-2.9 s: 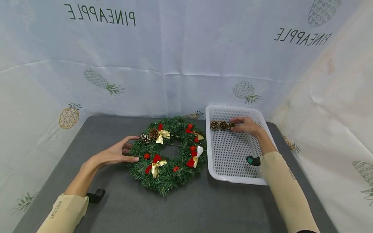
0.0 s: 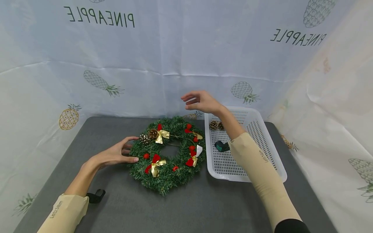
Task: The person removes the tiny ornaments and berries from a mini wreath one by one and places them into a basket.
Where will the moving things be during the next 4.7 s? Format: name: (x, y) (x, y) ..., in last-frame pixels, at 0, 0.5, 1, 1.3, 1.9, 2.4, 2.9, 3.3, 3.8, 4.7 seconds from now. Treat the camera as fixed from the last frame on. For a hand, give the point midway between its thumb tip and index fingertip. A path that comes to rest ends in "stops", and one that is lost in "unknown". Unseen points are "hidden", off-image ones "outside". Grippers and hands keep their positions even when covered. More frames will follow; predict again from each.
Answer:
golden brown pine cone: (153, 134) (153, 134) (153, 134) (153, 134) (153, 134) (154, 135) (153, 133) (156, 128) (164, 118) (193, 105)
right hand: (183, 103) (169, 109) (157, 118) (154, 124) (150, 135) (152, 137) (152, 133) (154, 129) (162, 119) (192, 105)

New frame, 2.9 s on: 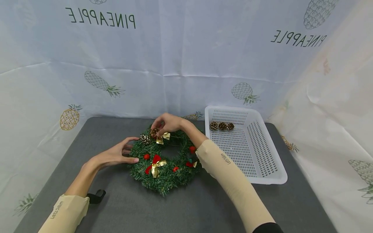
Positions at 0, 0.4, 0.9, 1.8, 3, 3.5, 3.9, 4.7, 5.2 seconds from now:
golden brown pine cone: (154, 133) (156, 129) (165, 119) (194, 105) (214, 116) (215, 124) (214, 126) (214, 130) (213, 131)
right hand: (153, 133) (155, 130) (163, 120) (193, 106) (216, 116) (217, 124) (217, 127) (216, 130) (216, 130)

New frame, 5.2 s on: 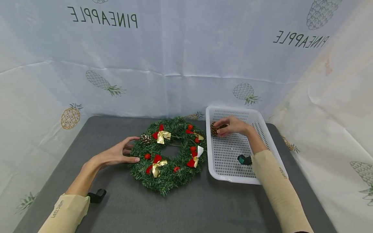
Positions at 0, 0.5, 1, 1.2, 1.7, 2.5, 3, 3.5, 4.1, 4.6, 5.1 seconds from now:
right hand: (217, 130) (217, 129) (217, 124) (217, 122) (211, 114) (195, 111) (186, 111) (178, 112) (165, 117) (151, 123) (143, 132)

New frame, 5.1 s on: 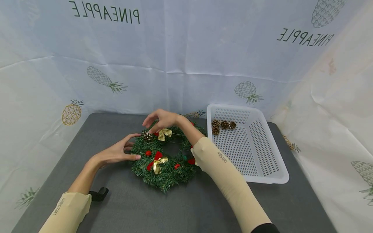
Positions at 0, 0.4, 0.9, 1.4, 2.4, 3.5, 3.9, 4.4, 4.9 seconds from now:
white-tipped pine cone: (147, 137) (146, 136) (147, 136) (148, 130) (156, 119) (177, 108) (192, 104) (208, 106) (217, 111)
right hand: (145, 130) (143, 136) (144, 138) (144, 132) (152, 121) (175, 108) (190, 104) (206, 105) (216, 111)

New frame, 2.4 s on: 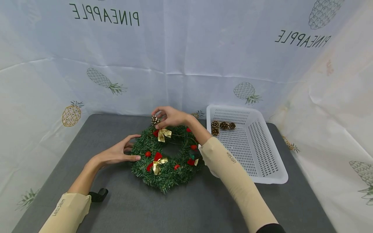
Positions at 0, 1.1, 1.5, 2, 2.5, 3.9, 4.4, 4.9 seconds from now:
white-tipped pine cone: (156, 120) (177, 109) (191, 105) (207, 106) (216, 111) (224, 126) (223, 131) (223, 132)
right hand: (152, 122) (174, 109) (189, 105) (206, 106) (215, 112) (224, 128) (227, 131) (227, 129)

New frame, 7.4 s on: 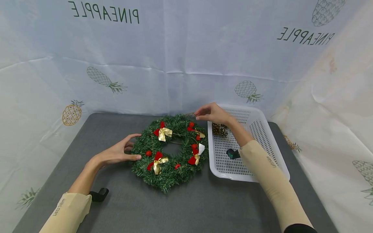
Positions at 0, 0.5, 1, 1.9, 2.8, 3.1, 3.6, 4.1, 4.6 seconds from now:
red berry ornament: (192, 124) (191, 124) (191, 124) (191, 123) (202, 109) (208, 108) (222, 114) (223, 121) (220, 131)
right hand: (196, 118) (189, 123) (190, 125) (191, 124) (204, 108) (209, 108) (223, 114) (224, 122) (221, 132)

